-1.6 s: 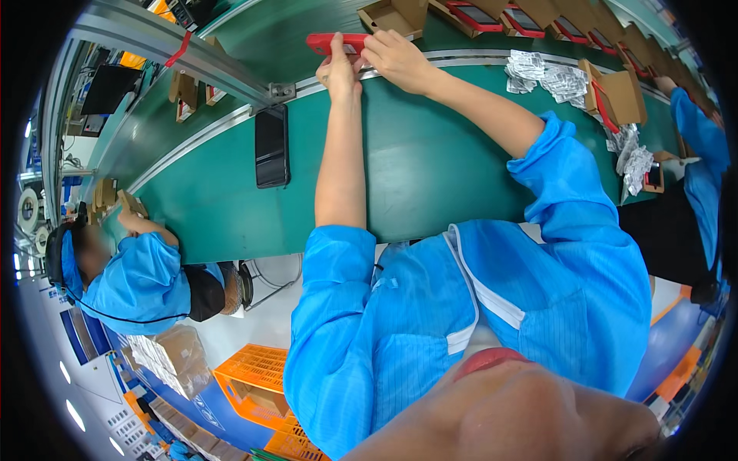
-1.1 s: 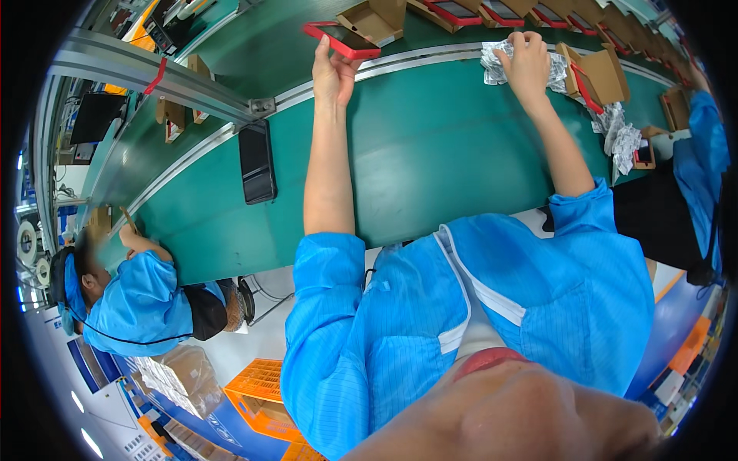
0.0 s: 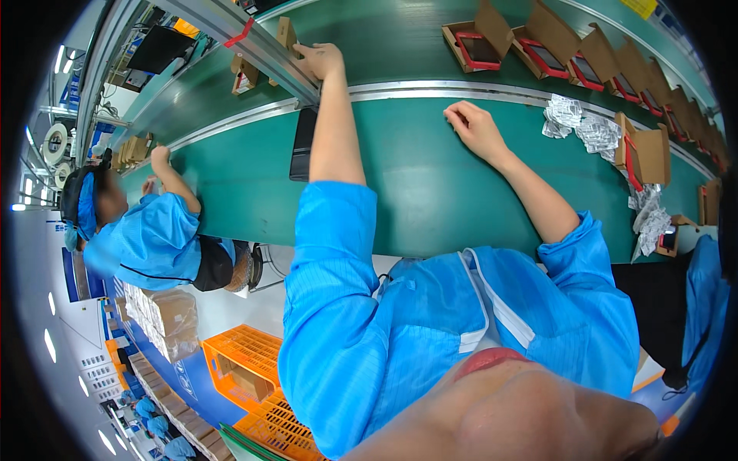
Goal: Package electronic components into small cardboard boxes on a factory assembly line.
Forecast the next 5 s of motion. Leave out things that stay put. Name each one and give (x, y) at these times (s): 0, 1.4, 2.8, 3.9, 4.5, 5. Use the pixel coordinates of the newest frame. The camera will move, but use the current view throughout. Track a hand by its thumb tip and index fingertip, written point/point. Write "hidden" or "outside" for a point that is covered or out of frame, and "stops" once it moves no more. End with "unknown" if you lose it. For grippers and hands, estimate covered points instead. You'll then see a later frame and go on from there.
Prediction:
red handheld device: hidden (377, 68) (369, 67) (458, 49) (494, 58) (494, 58)
small cardboard box: (285, 46) (355, 48) (470, 38) stops
small cardboard box: hidden (256, 83) (256, 83) (256, 83) (269, 50) (357, 31)
left hand: (319, 45)/(301, 48) (359, 53)/(376, 44) (362, 52)/(374, 58) (398, 50)/(413, 48) (305, 53)/(285, 57) (385, 27)/(373, 32)
right hand: (449, 114)/(452, 115) (380, 63)/(373, 50) (423, 120)/(425, 114) (482, 47)/(473, 57) (439, 128)/(442, 125) (438, 128)/(440, 124)

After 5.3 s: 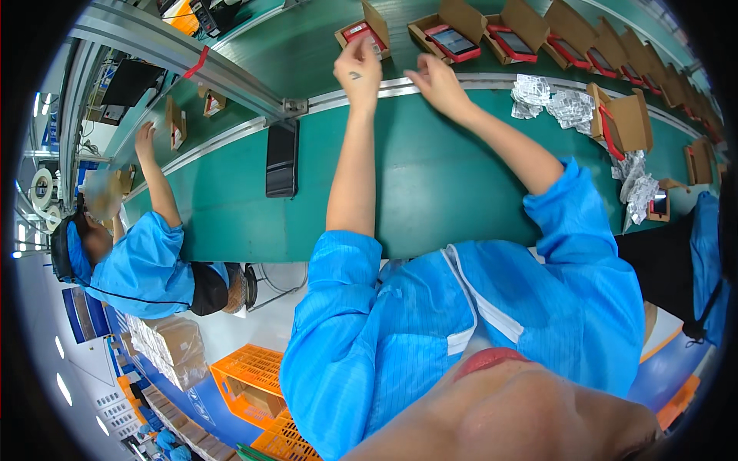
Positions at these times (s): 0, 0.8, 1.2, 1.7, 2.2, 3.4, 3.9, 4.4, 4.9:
red handheld device: (361, 36) (338, 64) (337, 63) (341, 63) (344, 67) (404, 59) (496, 51) stops
small cardboard box: (366, 31) (375, 32) (489, 42) stops
small cardboard box: hidden (209, 109) (209, 109) (209, 109) (209, 109) (209, 109) (209, 109) (263, 45) (345, 36)
left hand: (372, 42)/(371, 40) (323, 65)/(339, 47) (356, 51)/(351, 50) (363, 50)/(355, 56) (360, 50)/(360, 55) (385, 52)/(407, 42) (382, 50)/(384, 47) (276, 59)/(264, 63) (372, 34)/(360, 36)
right hand: (407, 76)/(420, 67) (411, 22)/(409, 13) (389, 70)/(380, 61) (389, 70)/(385, 65) (389, 75)/(376, 67) (439, 70)/(424, 77) (442, 71)/(439, 82) (417, 131)/(419, 127) (407, 130)/(411, 123)

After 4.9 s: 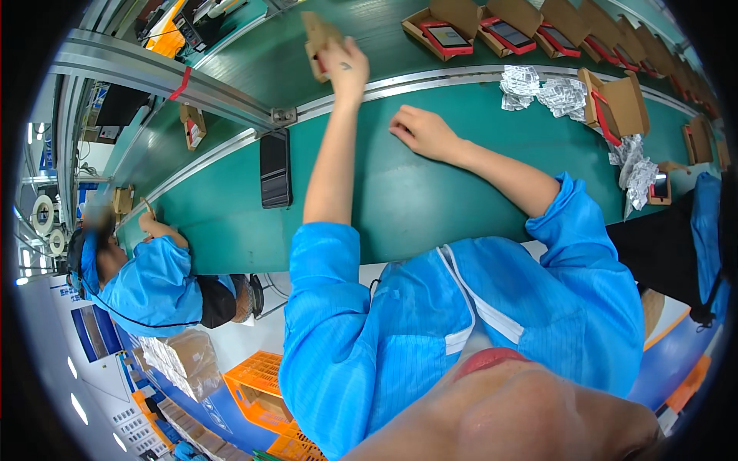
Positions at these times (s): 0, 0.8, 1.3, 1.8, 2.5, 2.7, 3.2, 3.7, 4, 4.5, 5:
red handheld device: (322, 63) (336, 61) (345, 59) (341, 67) (358, 60) (371, 65) (400, 56) (441, 47) (443, 37) (449, 27) (449, 27)
small cardboard box: (321, 46) (309, 71) (401, 41) (404, 41) (404, 41) (404, 41) (404, 41) (404, 41) (437, 30) (451, 19) (451, 19)
left hand: (352, 39)/(341, 41) (325, 68)/(342, 55) (324, 62)/(340, 48) (353, 58)/(350, 61) (340, 56)/(360, 51) (353, 60)/(374, 48) (371, 56)/(391, 48) (379, 61)/(381, 58) (402, 70)/(397, 64) (401, 69)/(399, 66) (403, 74)/(403, 74)
right hand: (395, 132)/(398, 124) (341, 85)/(326, 68) (438, 37)/(438, 16) (370, 80)/(363, 70) (505, 75)/(512, 70) (509, 64)/(519, 55) (436, 66)/(426, 70) (425, 101)/(433, 95) (427, 76)/(435, 64) (400, 142)/(398, 126) (404, 140)/(402, 128)

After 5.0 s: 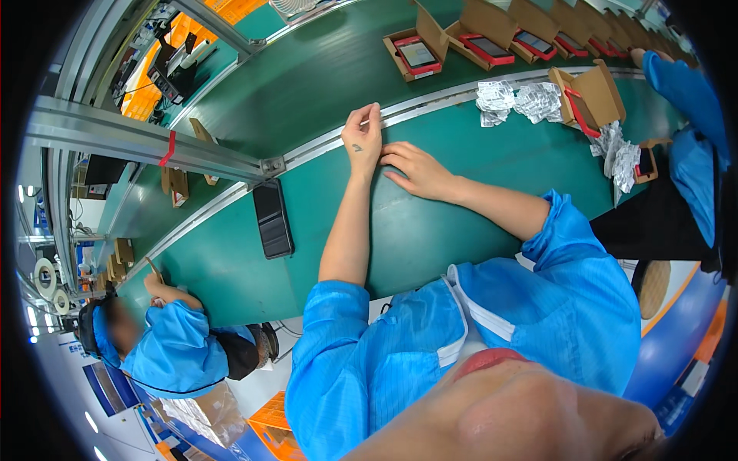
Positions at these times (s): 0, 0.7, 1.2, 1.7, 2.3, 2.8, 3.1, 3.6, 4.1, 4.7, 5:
red handheld device: hidden hidden hidden hidden (235, 139) (235, 139) (235, 139) (235, 139) (279, 110) (341, 141) (342, 137)
small cardboard box: hidden hidden hidden hidden (234, 130) (234, 130) (234, 130) (234, 130) (274, 104) (344, 98) (387, 76)
left hand: (378, 109)/(378, 108) outside (474, 460)/outside (435, 382)/(433, 377) (415, 275)/(412, 234) (412, 261)/(404, 229) (411, 220)/(404, 203) (384, 160)/(383, 154) (334, 158)/(336, 146) (318, 145)/(347, 122) (327, 135)/(345, 124)
right hand: (390, 175)/(386, 163) (387, 182)/(387, 172) (395, 187)/(395, 179) (509, 259)/(512, 249) (496, 214)/(495, 211) (500, 246)/(491, 248) (510, 275)/(505, 271) (262, 137)/(270, 122) (301, 84)/(306, 85) (380, 74)/(375, 65) (399, 79)/(396, 69)

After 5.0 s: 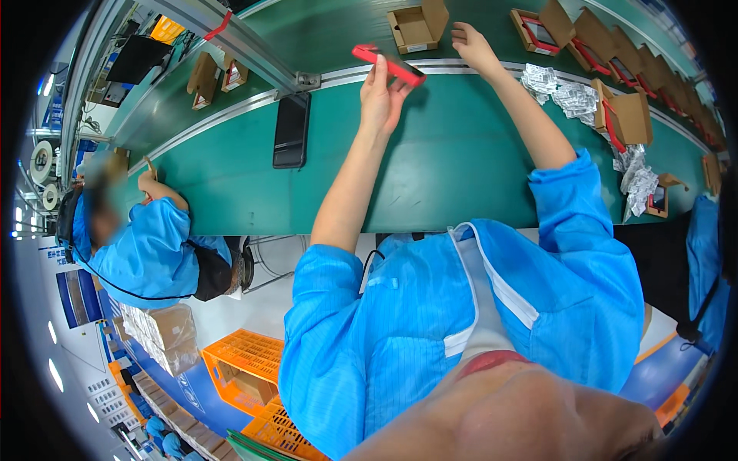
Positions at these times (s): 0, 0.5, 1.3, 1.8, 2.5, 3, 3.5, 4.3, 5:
red handheld device: (389, 66) (398, 52) (431, 55) (443, 29) (460, 25) stops
red handheld device: hidden hidden hidden hidden (247, 70) (247, 70) (302, 43) (336, 45) (370, 50)
small cardboard box: hidden hidden hidden hidden (251, 51) (251, 51) (305, 29) (320, 46) (382, 25)
left hand: (375, 60)/(393, 58) (410, 41)/(393, 47) (406, 48)/(432, 43) (402, 43)/(423, 43) (402, 59)/(395, 53) (338, 37)/(316, 38) (330, 21)/(322, 28) (349, 36)/(358, 30) (355, 44)/(378, 42)
right hand: (454, 39)/(453, 30) (436, 68)/(429, 60) (520, 67)/(522, 61) (459, 39)/(447, 46) (437, 103)/(441, 101) (441, 100)/(443, 100) (432, 100)/(435, 100) (362, 43)/(351, 33) (397, 21)/(395, 12)

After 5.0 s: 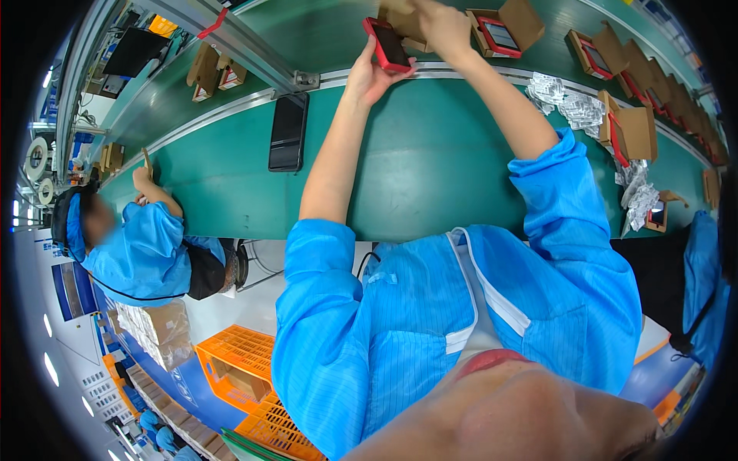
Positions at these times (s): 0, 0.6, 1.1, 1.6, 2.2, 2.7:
red handheld device: (387, 46) (403, 37) (402, 42) (438, 48) (468, 24) (469, 21)
small cardboard box: (404, 21) (449, 19) stops
left hand: (371, 38)/(395, 38) (413, 31)/(410, 39) (391, 32)/(406, 40) (418, 35)/(448, 38) (416, 34)/(434, 38) (433, 47)/(436, 48)
right hand: (417, 18)/(416, 8) (429, 59)/(428, 51) (511, 79)/(514, 75) (487, 69)/(467, 76) (484, 30)/(469, 35) (431, 113)/(431, 105)

